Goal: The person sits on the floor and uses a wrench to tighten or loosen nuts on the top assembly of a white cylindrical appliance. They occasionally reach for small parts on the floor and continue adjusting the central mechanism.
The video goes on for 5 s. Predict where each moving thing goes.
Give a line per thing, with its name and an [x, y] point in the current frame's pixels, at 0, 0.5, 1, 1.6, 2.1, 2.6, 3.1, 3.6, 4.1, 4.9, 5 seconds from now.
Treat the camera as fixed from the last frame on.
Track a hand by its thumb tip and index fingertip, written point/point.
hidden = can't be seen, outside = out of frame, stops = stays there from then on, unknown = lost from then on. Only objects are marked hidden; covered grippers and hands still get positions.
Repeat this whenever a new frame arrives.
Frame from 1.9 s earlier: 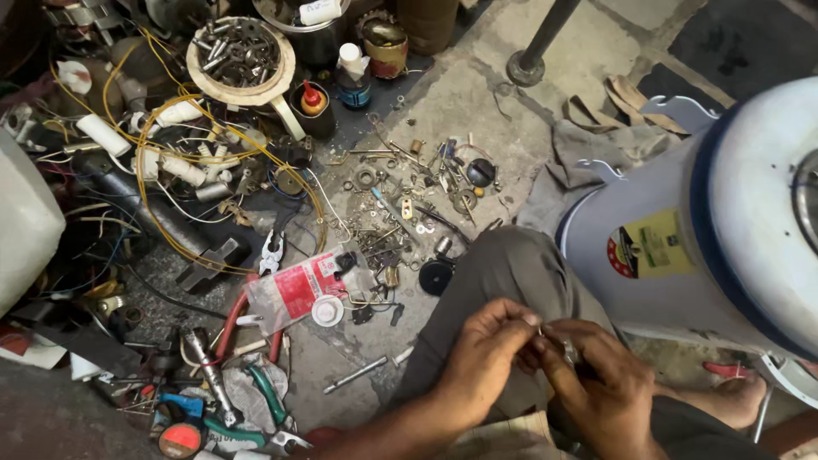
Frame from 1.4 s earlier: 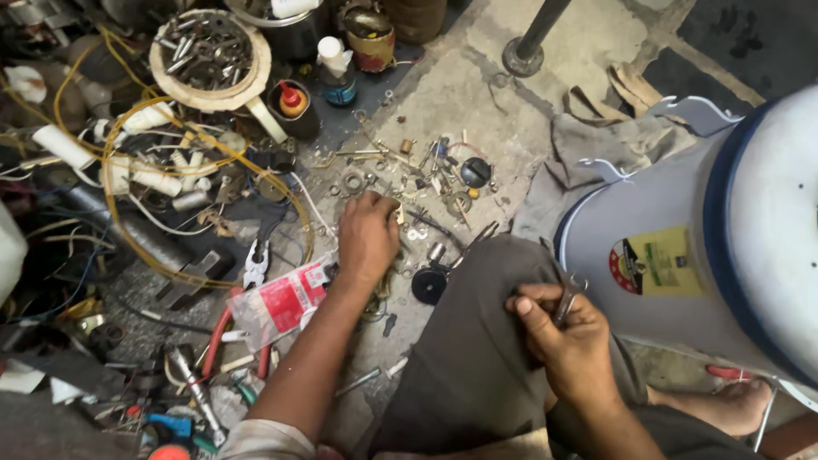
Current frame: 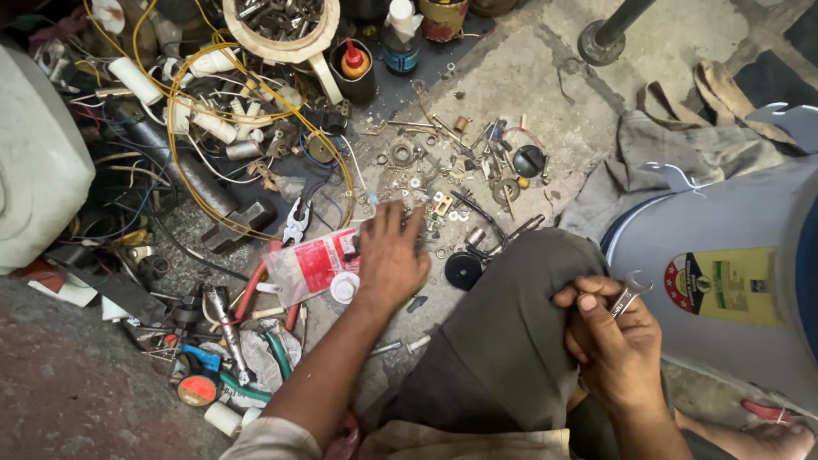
small steel wrench: [625, 298] [622, 299] [625, 301] [621, 302] [619, 300] [613, 300] [613, 315] [591, 344] [653, 341] [667, 449] [655, 450]
small metal nut: hidden hidden hidden hidden hidden hidden hidden [518, 314] [589, 329] outside outside
thin metal rod with blue tip: [374, 203] [367, 207] [322, 219] [319, 216] [317, 214] [341, 222] stops
left hand: [420, 252]/[416, 208] [405, 256]/[420, 211] [369, 259]/[376, 227] [391, 211]/[390, 199] [362, 236]/[370, 213] [378, 276]/[382, 270] [403, 259]/[400, 249] [505, 317]/[510, 313] [572, 359]/[598, 335] outside outside
right hand: [592, 299]/[583, 285] [589, 300]/[580, 287] [594, 300]/[584, 287] [591, 302]/[583, 289] [589, 300]/[581, 286] [581, 299]/[573, 285] [578, 310]/[577, 295] [541, 345]/[540, 332] [582, 334]/[587, 321] [628, 434]/[630, 409] [615, 438]/[619, 412]

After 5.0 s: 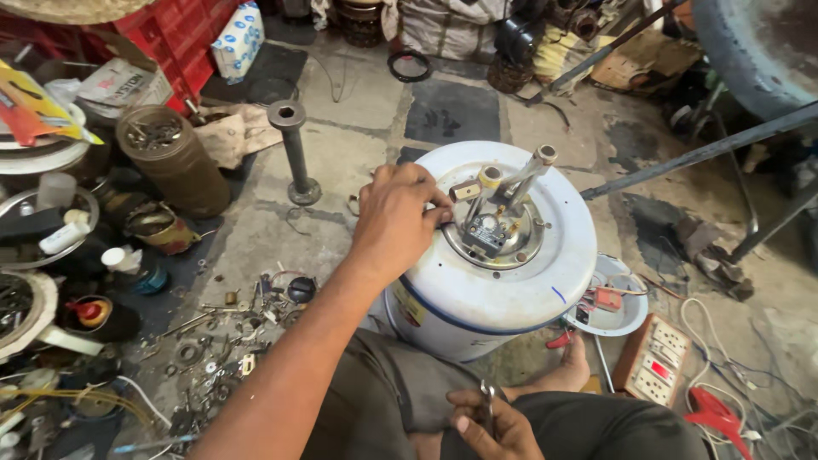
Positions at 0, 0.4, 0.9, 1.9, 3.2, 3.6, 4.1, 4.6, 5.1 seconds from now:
small steel wrench: [488, 406] [479, 413] [484, 413] [615, 186] [612, 201] [615, 204] [624, 300] [598, 356] [593, 361]
left hand: [447, 217]/[444, 209] [431, 215]/[436, 209] [422, 206]/[427, 195] [471, 296]/[468, 285] [479, 241]/[481, 237] [472, 245]/[482, 242] [476, 248]/[474, 243] [475, 251]/[469, 241] [470, 254]/[475, 241]
right hand: [461, 422]/[455, 400] [456, 429]/[450, 407] [458, 427]/[452, 408] [585, 196]/[572, 180] [583, 198]/[573, 183] [583, 198]/[580, 194] [590, 292]/[585, 284] [565, 351]/[560, 342] [565, 353]/[559, 342]

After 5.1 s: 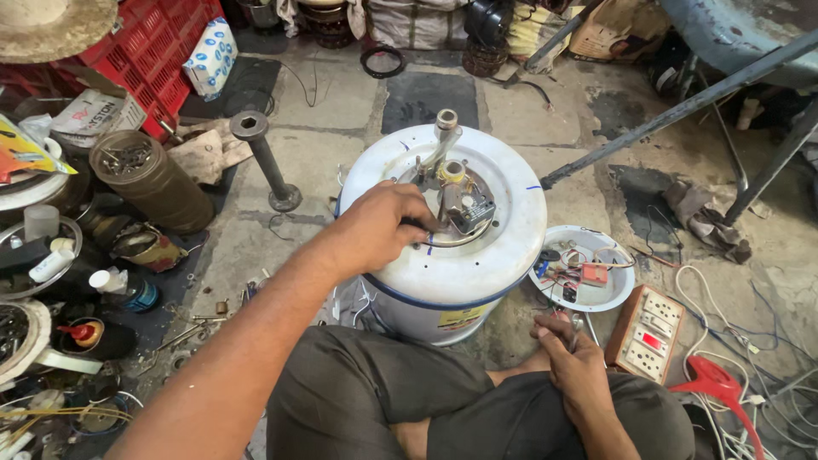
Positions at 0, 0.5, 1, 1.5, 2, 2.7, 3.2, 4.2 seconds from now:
small steel wrench: [574, 336] [543, 284] [576, 210] [557, 220] [571, 156] [537, 200] [521, 188] [518, 206]
white cylindrical water heater: [440, 235] [441, 240] [449, 215] stops
left hand: [424, 242]/[429, 228] [422, 245]/[428, 229] [457, 215]/[464, 205] [427, 189]/[438, 170] [408, 219]/[352, 198] [403, 163]/[409, 139] [403, 163]/[412, 147] [403, 164]/[412, 151]
right hand: [544, 331]/[540, 321] [508, 274]/[544, 250] [533, 217]/[535, 191] [518, 211]/[536, 199] [543, 161]/[538, 165] [551, 211]/[545, 192] [538, 192]/[525, 179] [538, 217]/[525, 202]

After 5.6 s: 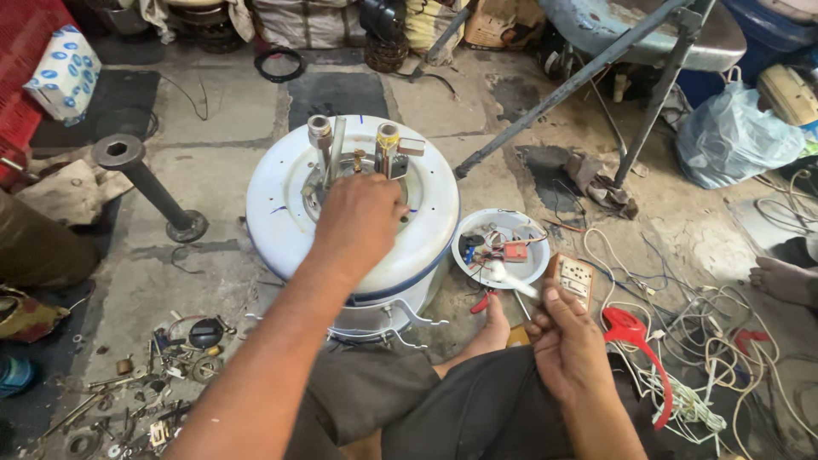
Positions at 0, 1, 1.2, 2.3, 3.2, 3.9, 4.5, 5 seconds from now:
small steel wrench: [515, 282] [511, 280] [512, 277] [514, 270] [442, 210] [428, 216] [410, 227] [414, 212]
left hand: [406, 210]/[397, 207] [420, 211]/[401, 204] [430, 199]/[411, 196] [407, 207]/[410, 201] [331, 169]/[329, 175] [333, 168]/[331, 175] [324, 164]/[328, 170] [323, 163]/[327, 176]
right hand: [553, 294]/[545, 283] [538, 302]/[526, 286] [549, 310]/[531, 293] [537, 297]/[527, 278] [484, 219]/[472, 213] [472, 238]/[452, 224] [432, 263]/[416, 245] [441, 236]/[451, 226]

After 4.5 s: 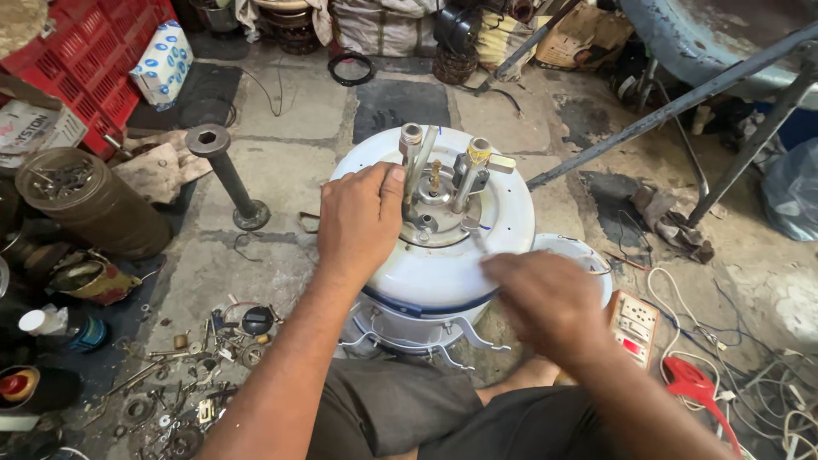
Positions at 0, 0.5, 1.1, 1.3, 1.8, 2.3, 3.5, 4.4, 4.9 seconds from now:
small steel wrench: [482, 244] [488, 228] [505, 221] [504, 221] [504, 233] [387, 221] [515, 218] [560, 284] [534, 297]
white cylindrical water heater: [429, 240] [429, 240] [429, 240] [429, 240] [429, 240] [429, 240] [432, 241] [444, 286] [452, 300]
left hand: [399, 170]/[398, 176] [398, 170]/[397, 182] [401, 174]/[398, 181] [401, 174]/[398, 182] [401, 173]/[399, 181] [374, 157]/[407, 160] [415, 162]/[403, 181] [433, 253]/[431, 244] [442, 276]/[436, 261]
right hand: [501, 284]/[488, 264] [514, 257]/[527, 247] [540, 222]/[542, 214] [540, 224]/[541, 216] [531, 247]/[537, 238] [395, 253]/[398, 240] [545, 209]/[539, 212] [606, 296]/[601, 284] [581, 272]/[576, 263]

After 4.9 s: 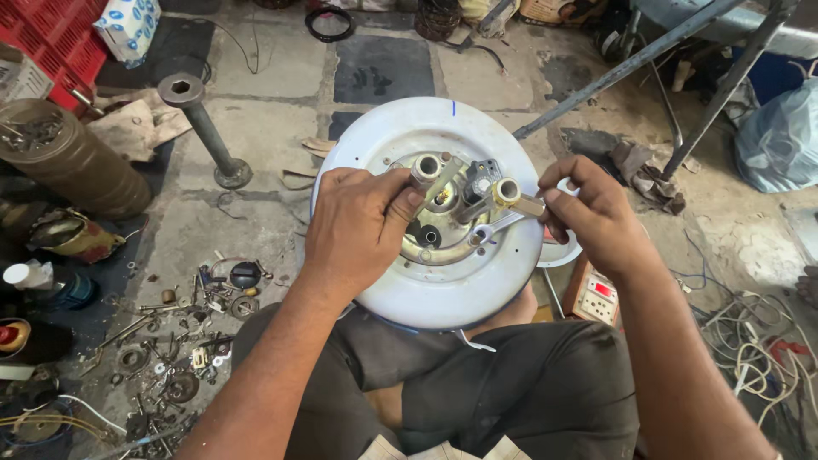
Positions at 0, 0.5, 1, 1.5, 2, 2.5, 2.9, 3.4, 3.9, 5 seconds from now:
small steel wrench: [507, 221] [510, 257] [412, 301] [762, 434] outside outside outside outside outside outside
white cylindrical water heater: [429, 217] [421, 224] hidden hidden hidden hidden hidden [450, 156] [396, 183] [408, 188]
smartphone with orange case: hidden hidden outside outside outside outside outside outside outside [797, 284]
left hand: [419, 190]/[414, 180] [399, 201]/[393, 192] unknown
right hand: [550, 195]/[546, 189] [543, 272]/[531, 260] [434, 321]/[432, 320] [786, 438]/[763, 415] outside outside outside outside outside outside

